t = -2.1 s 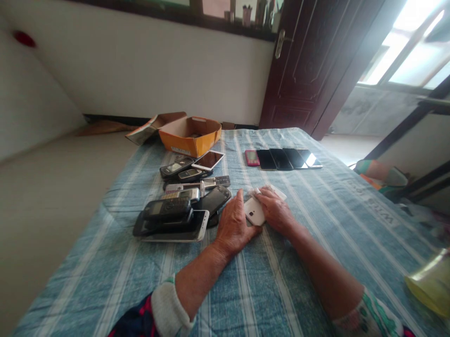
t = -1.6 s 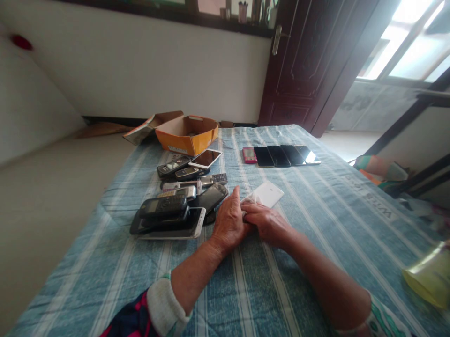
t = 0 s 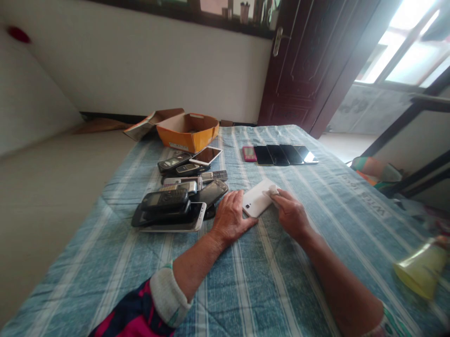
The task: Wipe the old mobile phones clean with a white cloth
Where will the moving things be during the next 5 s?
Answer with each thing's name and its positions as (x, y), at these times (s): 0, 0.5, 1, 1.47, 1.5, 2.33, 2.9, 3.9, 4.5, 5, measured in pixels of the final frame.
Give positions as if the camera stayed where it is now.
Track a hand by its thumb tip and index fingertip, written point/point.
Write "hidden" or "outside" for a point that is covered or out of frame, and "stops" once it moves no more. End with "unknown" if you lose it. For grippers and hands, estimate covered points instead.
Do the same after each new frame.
white smartphone: (259, 198) (266, 190) stops
white cloth: (272, 192) (264, 211) (266, 218) (266, 219) (266, 219) (264, 219) (265, 219) (273, 221) (267, 205) (262, 210)
left hand: (254, 219)/(247, 192) (258, 212)/(262, 195) (254, 202)/(259, 199) (251, 202)/(250, 194) (251, 202)/(251, 194) (263, 221)/(264, 209) (258, 219)/(264, 216) (267, 221)/(267, 210) (273, 224)/(253, 195) (251, 213)/(255, 202)
right hand: (280, 204)/(266, 198) (268, 206)/(259, 199) (266, 209)/(260, 195) (265, 209)/(262, 201) (266, 209)/(263, 201) (262, 210)/(259, 206) (263, 209)/(261, 197) (274, 211)/(270, 210) (273, 199)/(271, 199) (269, 204)/(263, 203)

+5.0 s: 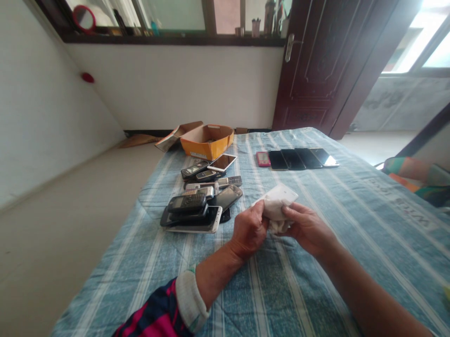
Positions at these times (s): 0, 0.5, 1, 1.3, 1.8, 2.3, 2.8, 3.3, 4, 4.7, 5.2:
white smartphone: (278, 195) (278, 195) (278, 195) (270, 202) (267, 201) (275, 190) (275, 188) (275, 187) (270, 196) stops
white cloth: (276, 214) (278, 207) (284, 193) (271, 202) (271, 196) (268, 202) (265, 203) (264, 207) (267, 200) (276, 191) (275, 193)
left hand: (265, 217)/(269, 206) (270, 218)/(274, 207) (263, 212)/(265, 203) (270, 221)/(264, 203) (269, 222)/(264, 205) (270, 221)/(263, 201) (269, 222)/(266, 204) (269, 222)/(268, 207) (269, 220)/(264, 201) (268, 222)/(261, 195) (267, 221)/(257, 191)
right hand: (283, 208)/(276, 207) (287, 203)/(282, 201) (286, 196)/(286, 197) (276, 207)/(272, 212) (275, 201)/(270, 207) (270, 211)/(266, 218) (269, 210)/(264, 216) (269, 211)/(266, 218) (272, 202)/(270, 211) (280, 190)/(273, 196) (279, 192)/(274, 197)

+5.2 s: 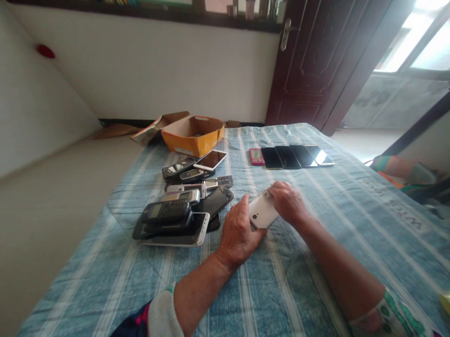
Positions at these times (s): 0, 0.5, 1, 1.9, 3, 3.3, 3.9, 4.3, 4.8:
white smartphone: (266, 209) (270, 202) (269, 204) (269, 204) (270, 206) (270, 204) (270, 205) (276, 202) (270, 206)
white cloth: (269, 196) (264, 213) (272, 220) (257, 223) (259, 227) (253, 222) (253, 223) (258, 224) (265, 226)
right hand: (274, 195)/(268, 200) (272, 215)/(268, 221) (278, 217)/(272, 224) (265, 226)/(261, 233) (267, 233)/(264, 242) (257, 229)/(256, 236) (259, 230)/(258, 237) (248, 213)/(247, 215) (274, 230)/(272, 240)

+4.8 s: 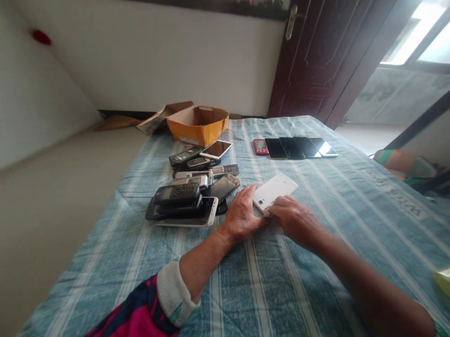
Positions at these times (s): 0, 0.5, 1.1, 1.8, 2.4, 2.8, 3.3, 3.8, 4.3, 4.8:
white smartphone: (274, 192) (275, 191) (274, 192) (274, 190) (275, 187) (280, 184) (277, 184) (274, 191) (275, 187) (275, 185)
white cloth: (269, 211) (276, 204) (285, 194) (279, 197) (263, 205) (258, 196) (258, 201) (292, 182) (266, 196) (261, 200)
left hand: (266, 219)/(260, 186) (264, 217)/(262, 187) (264, 216)/(262, 188) (266, 214)/(262, 188) (269, 212)/(262, 190) (268, 211)/(261, 188) (264, 210)/(260, 188) (265, 213)/(259, 188) stops
right hand: (277, 213)/(276, 223) (284, 204)/(281, 214) (291, 195)/(287, 203) (286, 197)/(280, 203) (273, 204)/(268, 208) (259, 200)/(259, 205) (261, 203)/(259, 208) (297, 182)/(293, 188) (272, 197)/(270, 202) (269, 196)/(267, 202)

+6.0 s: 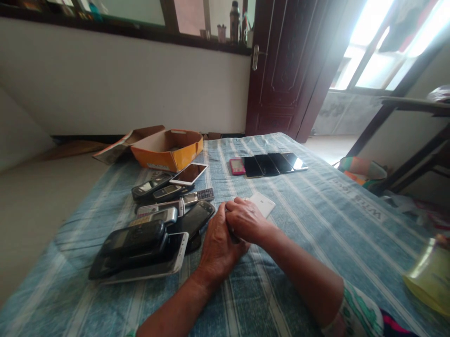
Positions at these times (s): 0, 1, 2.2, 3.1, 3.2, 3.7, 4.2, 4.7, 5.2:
white smartphone: (259, 207) (259, 206) (259, 208) (249, 219) stops
white cloth: hidden hidden hidden (257, 194) (257, 195) (271, 204) (260, 197) (275, 209) (255, 195)
left hand: (245, 238)/(227, 202) (244, 239)/(226, 204) (244, 242)/(226, 206) (242, 244)/(230, 208) (242, 245)/(230, 208) (243, 247)/(233, 210) stops
right hand: (226, 220)/(227, 222) (227, 219)/(228, 222) (227, 219)/(228, 222) (262, 195)/(256, 199) (263, 196)/(256, 199) (276, 205)/(269, 208) (265, 199)/(258, 201) (283, 210)/(274, 213) (260, 196)/(255, 198)

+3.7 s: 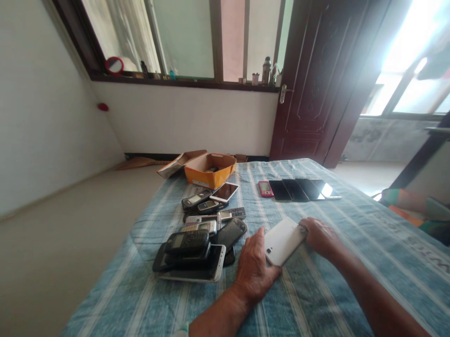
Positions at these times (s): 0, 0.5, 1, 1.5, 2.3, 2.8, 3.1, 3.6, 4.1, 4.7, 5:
white cloth: (302, 228) (290, 219) (307, 234) (286, 216) (304, 233) hidden hidden hidden hidden hidden hidden
left hand: (274, 268)/(265, 228) (274, 270)/(265, 228) (276, 268)/(267, 229) (277, 268)/(267, 229) (277, 268)/(269, 231) (277, 267)/(271, 232) (278, 266)/(271, 233) (280, 265)/(273, 235) stops
right hand: (308, 230)/(300, 232) (296, 222)/(288, 223) (316, 236)/(306, 238) (291, 219)/(285, 220) (310, 234)/(304, 236) (306, 233)/(301, 235) (303, 238)/(298, 240) (289, 256)/(285, 259) (297, 248)/(292, 251) (298, 250)/(292, 253) (287, 261)/(282, 265)

